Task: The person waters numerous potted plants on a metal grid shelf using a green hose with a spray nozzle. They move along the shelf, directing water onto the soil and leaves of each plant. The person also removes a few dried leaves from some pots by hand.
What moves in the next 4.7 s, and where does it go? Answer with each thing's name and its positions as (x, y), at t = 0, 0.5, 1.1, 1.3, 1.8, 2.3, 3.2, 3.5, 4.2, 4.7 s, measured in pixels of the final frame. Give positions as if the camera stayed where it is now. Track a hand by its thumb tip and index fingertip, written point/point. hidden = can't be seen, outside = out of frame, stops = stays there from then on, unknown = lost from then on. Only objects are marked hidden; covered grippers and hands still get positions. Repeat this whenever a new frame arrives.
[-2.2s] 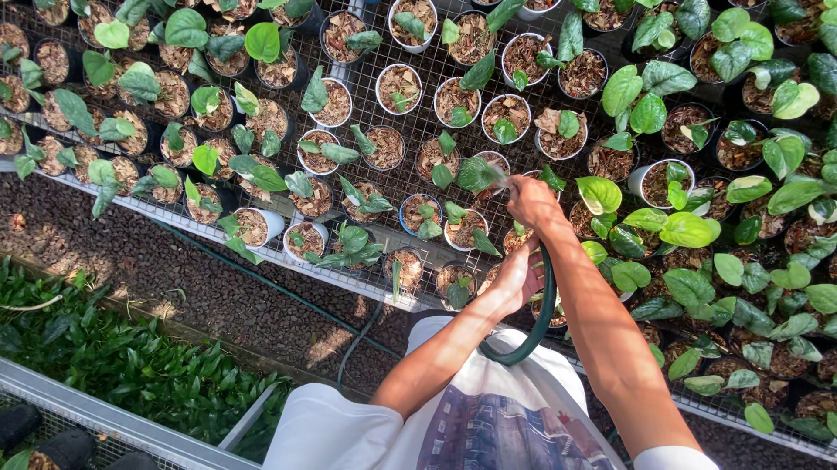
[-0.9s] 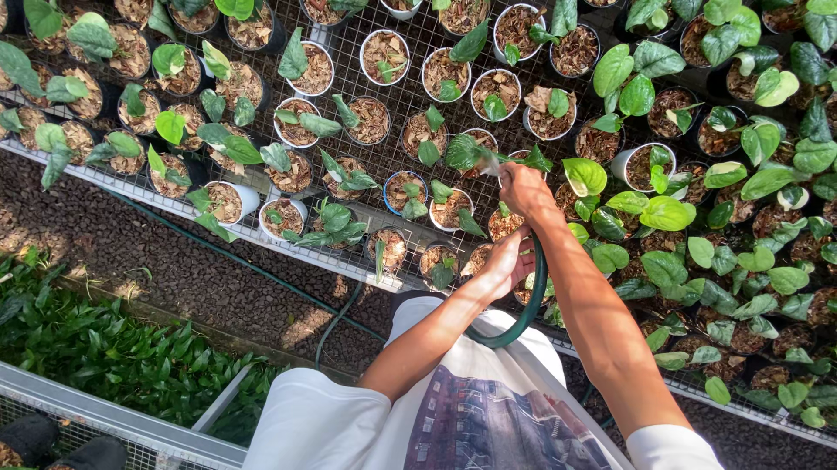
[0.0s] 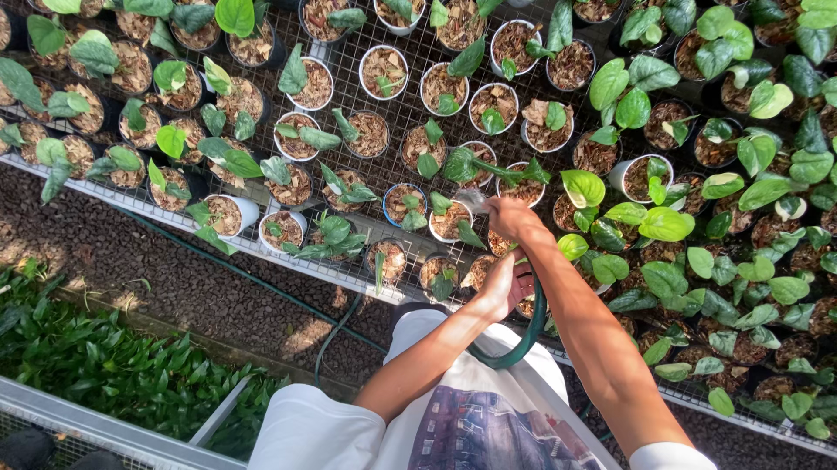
green garden hose: (532, 329) (524, 347) (531, 364) (531, 373) (535, 372) (530, 376) (549, 375) stops
small dark pot with a broad-leaf seedling: (439, 275) (439, 275) (439, 275) (439, 275) (439, 275) (441, 264) (433, 258) (432, 255) (443, 225) (455, 218)
left hand: (522, 240)/(539, 242) (504, 257)/(523, 262) (507, 270)/(523, 275) (425, 269)/(425, 268) (424, 271)/(421, 263) (427, 259)/(426, 266) (423, 264)/(429, 263) (423, 263)/(430, 268) (431, 236)/(437, 234) (449, 230)/(458, 229)
right hand: (487, 203)/(480, 198) (472, 227)/(467, 224) (482, 232)/(475, 231) (484, 230)/(475, 226) (487, 233)/(478, 231) (460, 254)/(447, 252) (472, 250)/(462, 249) (464, 251)/(453, 247) (478, 242)/(466, 235) (480, 241)/(476, 237)

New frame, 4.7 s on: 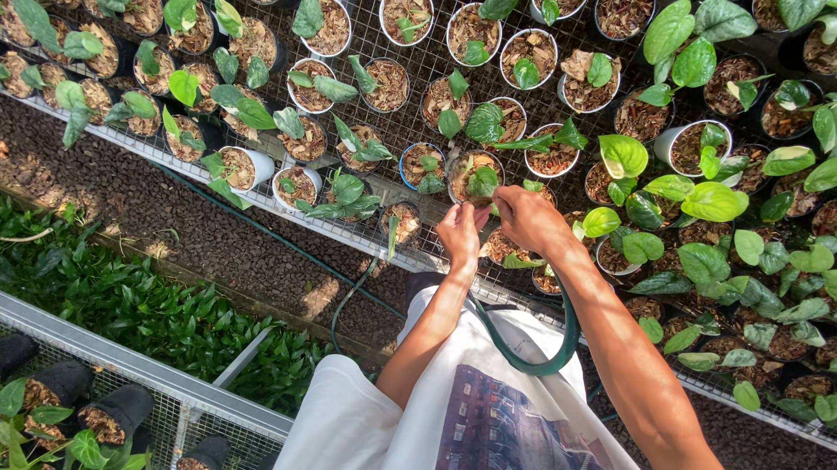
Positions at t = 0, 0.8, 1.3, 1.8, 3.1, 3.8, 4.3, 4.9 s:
small dark pot with a broad-leaf seedling: (475, 179) (476, 191) (479, 188) (466, 176) (451, 210) (454, 229) (463, 237) (463, 237)
left hand: (470, 193)/(479, 193) (460, 199)/(467, 201) (465, 201)/(470, 198) (455, 188)/(462, 188) (435, 221)/(439, 215) (443, 229)/(445, 238) (442, 245)/(442, 258) (506, 233)/(503, 217)
right hand: (503, 207)/(498, 202) (511, 199)/(503, 190) (497, 196)/(486, 186) (506, 203)/(495, 193) (514, 208)/(503, 199) (548, 212)/(538, 205) (566, 228)/(560, 218) (559, 229)/(552, 219)

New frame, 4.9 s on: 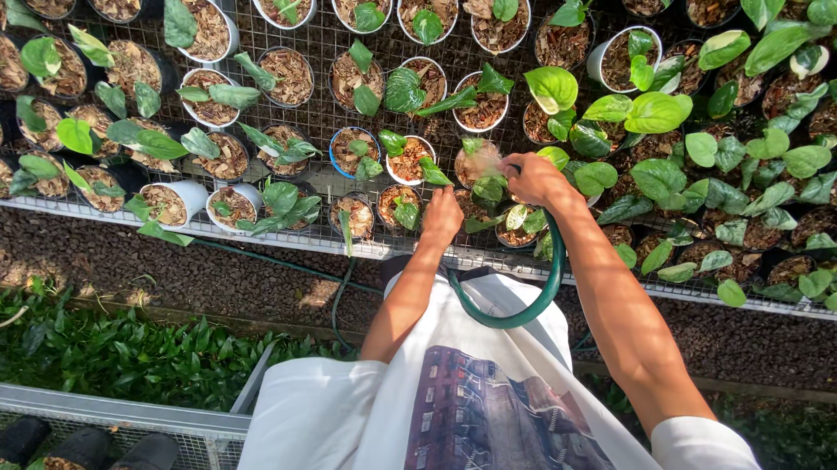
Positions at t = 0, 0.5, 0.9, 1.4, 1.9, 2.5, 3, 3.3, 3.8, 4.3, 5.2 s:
green garden hose: (545, 300) (546, 299) (537, 298) (538, 295) (536, 293) (532, 294) (539, 299) (531, 299) (526, 300) (521, 306) (529, 299)
pot with several green leaves and a dried leaf: (471, 213) (467, 220) (432, 197) (436, 147) (439, 145) (436, 148) (442, 145) (449, 148) (446, 148) (440, 140) (444, 146)
left hand: (457, 188)/(452, 172) (453, 204)/(454, 197) (411, 200)/(410, 196) (420, 150)/(415, 143) (425, 150)/(410, 136) (421, 153)/(409, 140) (432, 150)/(418, 135) (440, 146)/(425, 130) (434, 144)/(423, 125) (430, 141)/(412, 123) (430, 156)/(419, 137)
right hand: (506, 170)/(499, 161) (512, 175)/(502, 167) (502, 178)/(491, 171) (507, 176)/(497, 171) (500, 172)/(491, 167) (493, 187)/(479, 174) (495, 166)/(483, 159) (480, 157)/(471, 150) (479, 150)/(473, 143) (469, 163)/(457, 154) (484, 154)/(476, 145)

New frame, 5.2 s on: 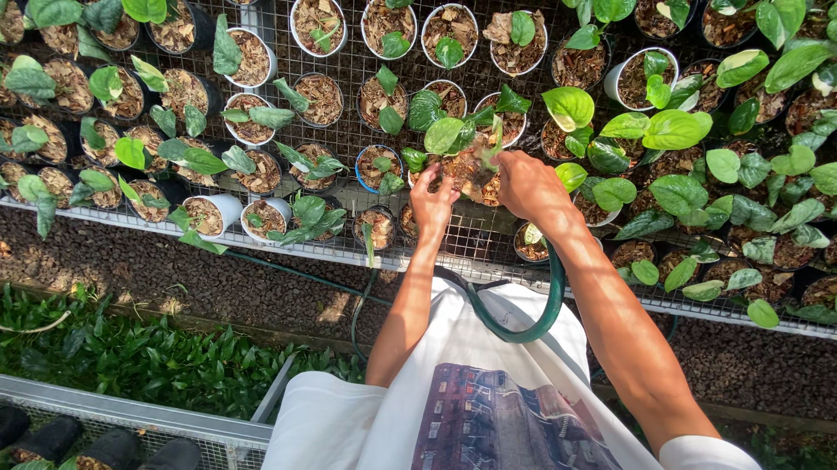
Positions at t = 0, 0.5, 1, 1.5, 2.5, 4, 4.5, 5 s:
green garden hose: (551, 313) (547, 313) (548, 314) (554, 314) (560, 314) (601, 338) (593, 325) (577, 320)
pot with several green leaves and a dried leaf: (466, 162) (468, 161) (467, 159) (464, 155) (460, 153) (491, 232) stops
left hand: (452, 171)/(441, 154) (455, 167)/(444, 149) (454, 163)/(442, 146) (450, 161)/(435, 144) (445, 160)/(431, 143) (480, 224)/(469, 212) (415, 216)/(412, 212) (422, 225)/(404, 216)
right hand: (504, 169)/(497, 161) (490, 173)/(483, 167) (486, 174)/(482, 172) (494, 177)/(483, 174) (504, 168)/(494, 155) (546, 214)/(534, 202) (517, 207)/(508, 196) (502, 205)/(491, 194)

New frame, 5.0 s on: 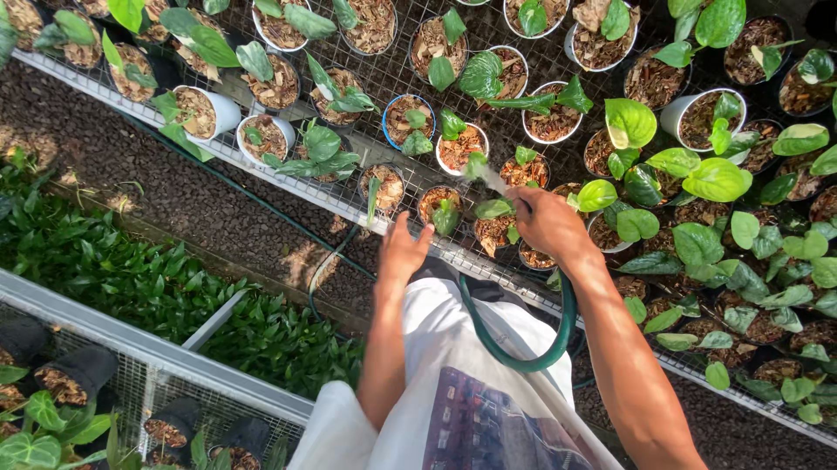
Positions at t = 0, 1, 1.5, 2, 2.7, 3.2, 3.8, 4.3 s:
green garden hose: (560, 345) (511, 324) (453, 341) (393, 331) (408, 313) (417, 311) (413, 308) (406, 313)
small dark pot with one narrow leaf: (382, 188) (382, 188) (382, 188) (382, 188) (388, 162) (380, 170) (372, 162) (366, 148)
left hand: (433, 204)/(415, 189) (472, 270)/(474, 240) (415, 192)/(422, 192) (362, 210)/(364, 206) (382, 166)/(384, 160) (378, 172)/(381, 158) (371, 181)/(370, 165) (386, 171)/(392, 157)
right hand: (520, 209)/(511, 193) (463, 203)/(457, 189) (423, 223)/(418, 212) (402, 218)/(402, 209) (395, 198)/(390, 190) (410, 202)/(405, 192) (407, 199)/(402, 189) (392, 200)/(386, 191)

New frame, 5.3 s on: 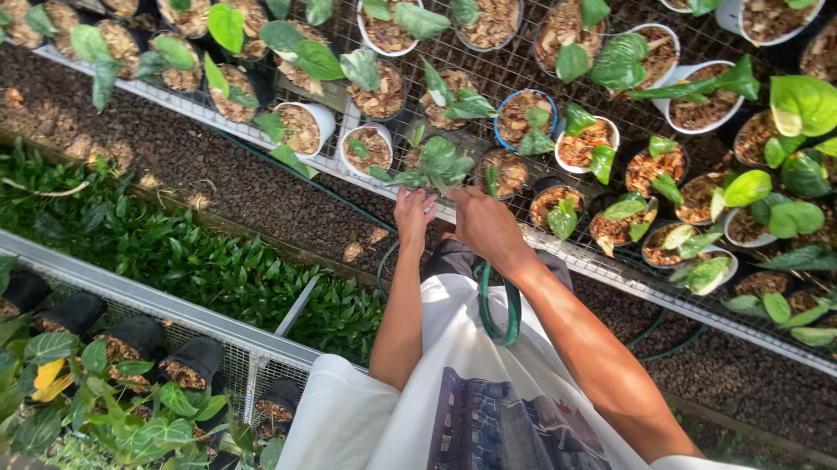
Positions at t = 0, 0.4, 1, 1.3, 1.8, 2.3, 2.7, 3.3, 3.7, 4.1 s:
black pot with silvery green leaves: (433, 167) (448, 159) (451, 162) (442, 159) (438, 158) (449, 162) (447, 160) (431, 153) (434, 159) (430, 181)
left hand: (424, 176)/(413, 166) (436, 157)/(432, 147) (433, 172)/(423, 151) (429, 168)/(431, 165) (430, 168)/(426, 166) (442, 179)/(426, 172) (442, 177)/(429, 172) (434, 175)/(428, 174) (434, 175)/(432, 169) (419, 178)/(422, 164)
right hand: (462, 210)/(453, 194) (467, 204)/(461, 189) (464, 204)/(457, 187) (462, 207)/(458, 193) (460, 210)/(459, 191) (466, 205)/(459, 183) (465, 205)/(457, 183) (469, 204)/(461, 188) (471, 203)/(463, 187) (477, 199)/(468, 187)

